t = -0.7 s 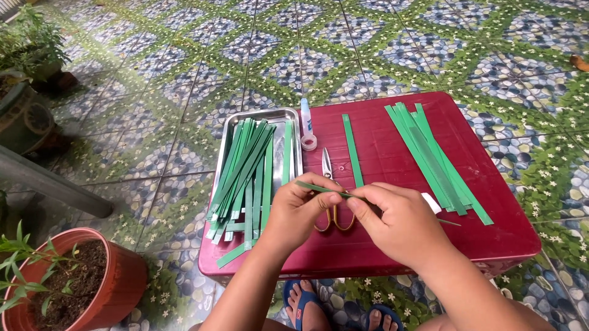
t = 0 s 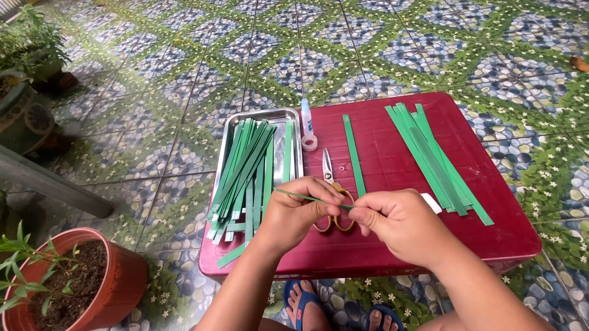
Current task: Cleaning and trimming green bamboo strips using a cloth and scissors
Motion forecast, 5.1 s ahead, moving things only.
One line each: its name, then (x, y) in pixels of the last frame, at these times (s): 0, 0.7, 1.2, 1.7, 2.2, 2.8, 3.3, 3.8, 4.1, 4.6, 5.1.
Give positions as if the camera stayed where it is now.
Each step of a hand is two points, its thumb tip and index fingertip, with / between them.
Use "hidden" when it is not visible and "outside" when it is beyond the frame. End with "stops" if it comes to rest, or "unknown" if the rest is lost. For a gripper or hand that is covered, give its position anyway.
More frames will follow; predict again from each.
green bamboo strip: (355, 209) (339, 204) (321, 200) (302, 188) (298, 179) (295, 176) (315, 180) (343, 174) (344, 171) (342, 169) (337, 168)
left hand: (340, 208)/(336, 201) (346, 209)/(342, 200) (345, 217)/(343, 208) (339, 204)/(339, 198) (335, 194)/(337, 187) (345, 204)/(346, 195) (314, 184)/(308, 176) (288, 172)/(277, 160) stops
right hand: (353, 207)/(355, 231) (355, 206)/(356, 231) (350, 212)/(347, 234) (353, 210)/(347, 233) (354, 204)/(348, 219) (350, 209)/(345, 221) (373, 199)/(368, 194) (397, 182)/(391, 168) (405, 181)/(399, 160) (403, 173)/(405, 158) (396, 172)/(394, 163)

